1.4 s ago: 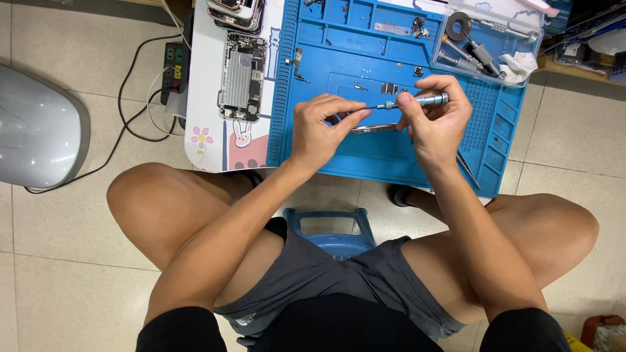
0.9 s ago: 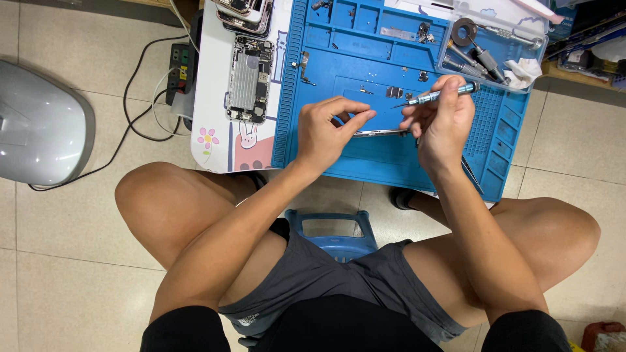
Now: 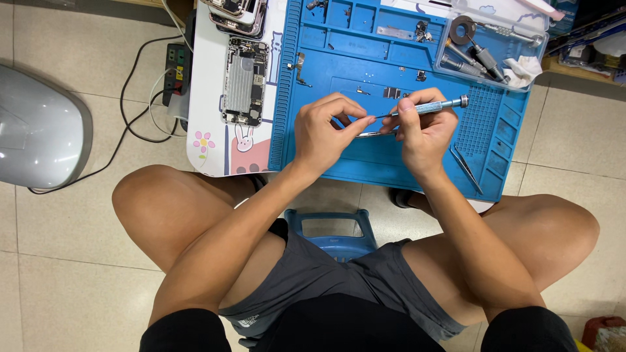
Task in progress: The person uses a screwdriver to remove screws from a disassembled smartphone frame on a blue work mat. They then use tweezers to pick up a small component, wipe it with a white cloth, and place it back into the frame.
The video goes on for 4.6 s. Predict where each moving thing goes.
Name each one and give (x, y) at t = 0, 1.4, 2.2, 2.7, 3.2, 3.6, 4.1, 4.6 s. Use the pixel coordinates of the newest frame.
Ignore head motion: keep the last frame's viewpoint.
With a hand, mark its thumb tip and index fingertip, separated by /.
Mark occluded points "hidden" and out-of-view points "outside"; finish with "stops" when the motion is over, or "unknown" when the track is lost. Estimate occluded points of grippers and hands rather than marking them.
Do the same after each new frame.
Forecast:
blue metal precision screwdriver: (426, 108) (423, 109) (435, 99) (411, 115) (390, 122) stops
disassembled smartphone frame: (370, 133) (373, 134) (372, 130) (367, 126) (360, 126) stops
left hand: (367, 116)/(364, 115) (369, 119)/(369, 107) (345, 137)/(359, 122) (343, 136)/(355, 119) (344, 135)/(351, 124) stops
right hand: (404, 100)/(403, 108) (395, 101)/(398, 109) (448, 88)/(417, 93) (381, 114)/(389, 121) (371, 117)/(377, 122) stops

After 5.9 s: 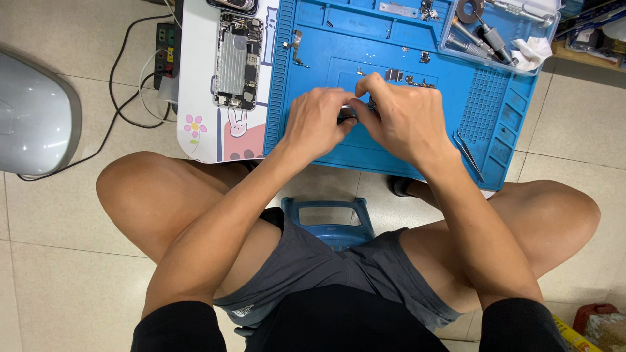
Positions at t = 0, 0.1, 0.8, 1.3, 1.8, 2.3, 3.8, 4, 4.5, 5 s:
right hand: (357, 98)/(361, 93) (355, 97)/(362, 95) (365, 94)/(364, 93) (371, 92)/(371, 92) (381, 91)/(376, 92) (381, 91)/(376, 92) (371, 94)/(369, 93) (373, 93)/(370, 93) stops

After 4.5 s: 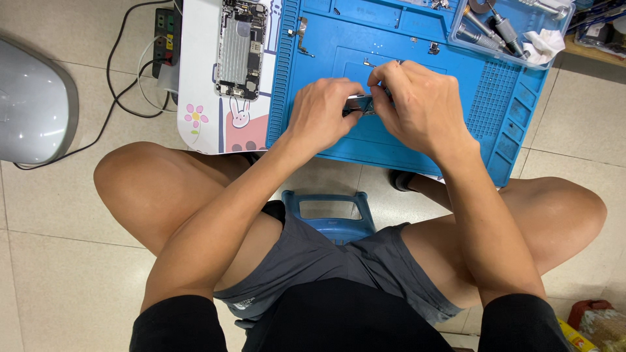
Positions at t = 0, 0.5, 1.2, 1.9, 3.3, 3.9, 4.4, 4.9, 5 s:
blue metal precision screwdriver: (383, 91) (383, 91) (443, 82) (445, 89) (439, 86) stops
disassembled smartphone frame: (363, 103) (363, 103) (372, 105) (382, 117) (381, 118) (379, 113) (381, 113) stops
left hand: (358, 110)/(364, 93) (359, 110)/(363, 94) (361, 112)/(364, 100) (357, 119)/(366, 116) (360, 122)/(371, 115) (388, 122)/(387, 95) (380, 97)/(392, 85) (382, 97)/(391, 95) (383, 98)/(391, 95)
right hand: (385, 84)/(380, 84) (385, 84)/(381, 85) (459, 51)/(457, 46) (455, 75)/(452, 85) (441, 82)/(434, 76) (453, 71)/(430, 79) (422, 76)/(419, 82) stops

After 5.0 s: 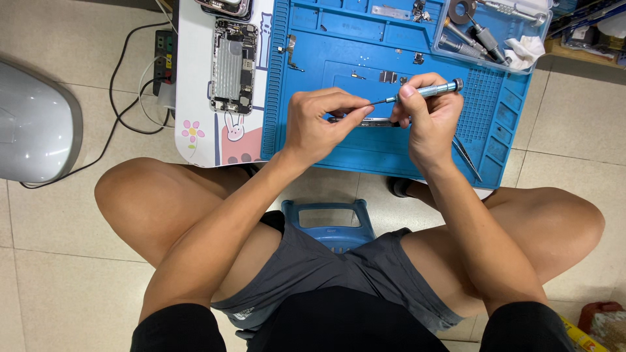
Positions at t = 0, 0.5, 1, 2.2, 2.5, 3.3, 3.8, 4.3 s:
blue metal precision screwdriver: (422, 93) (422, 93) (424, 92) (389, 109) (383, 110) (382, 110) (368, 110) hidden
disassembled smartphone frame: (368, 122) (366, 122) (365, 122) (357, 116) (354, 116) (353, 117) (349, 117) (348, 118)
left hand: (365, 107)/(372, 104) (363, 107)/(371, 104) (366, 109)/(368, 95) (344, 125)/(357, 109) (343, 125)/(360, 106) (338, 128)/(359, 103) (336, 126)/(356, 107) (336, 126)/(347, 116)
right hand: (402, 85)/(401, 91) (401, 86)/(399, 92) (404, 83)/(402, 91) (373, 101)/(376, 111) (370, 102)/(373, 111) (369, 103)/(373, 111) (359, 103)/(362, 104) (353, 103)/(361, 105)

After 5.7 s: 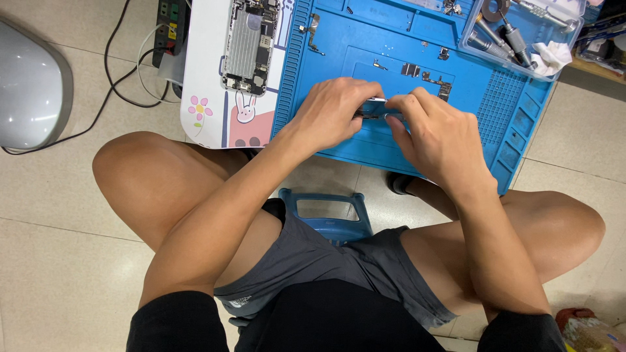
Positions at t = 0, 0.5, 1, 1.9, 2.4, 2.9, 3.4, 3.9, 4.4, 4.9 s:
left hand: (354, 115)/(383, 94) (353, 114)/(374, 104) (348, 112)/(359, 102) (355, 115)/(354, 102) (354, 115)/(359, 101) (353, 113)/(357, 100) (355, 114)/(356, 101) (353, 114)/(368, 99) (354, 111)/(359, 111) (358, 107)/(354, 110)
right hand: (392, 117)/(392, 105) (384, 108)/(392, 107) (386, 85)/(383, 81) (382, 73)/(383, 74) (380, 75)/(381, 72) (380, 77)/(382, 72) (375, 81)/(384, 74) (389, 83)/(385, 79) (387, 90)/(394, 93) (383, 91)/(392, 94)

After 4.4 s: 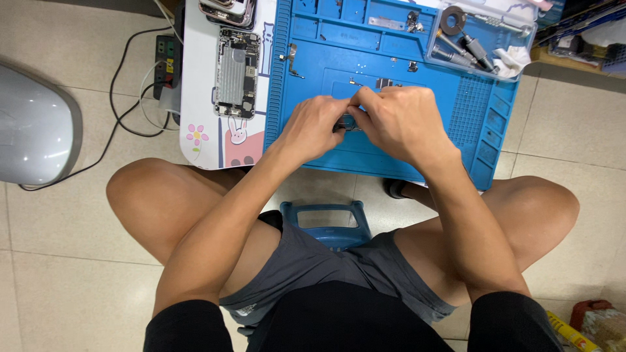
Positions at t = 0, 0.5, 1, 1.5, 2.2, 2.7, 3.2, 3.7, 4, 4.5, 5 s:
disassembled smartphone frame: (348, 122) (348, 121) (349, 121) (352, 120) (349, 122) (347, 121) (349, 116) (351, 115) (355, 112) stops
left hand: (336, 125)/(339, 124) (339, 121)/(334, 124) (339, 121)/(336, 124) (339, 123)/(342, 122) (338, 125)/(335, 124) (337, 127)/(346, 117) (340, 126)/(342, 110) (338, 127)/(352, 97) (343, 127)/(345, 97) stops
right hand: (360, 104)/(367, 106) (357, 105)/(365, 107) (359, 102)/(365, 102) (363, 103)/(363, 100) (356, 105)/(360, 100) (358, 105)/(358, 95) (371, 103)/(361, 92) (351, 92)/(361, 82) (365, 88)/(354, 66) (362, 87)/(367, 70) (364, 88)/(367, 74)

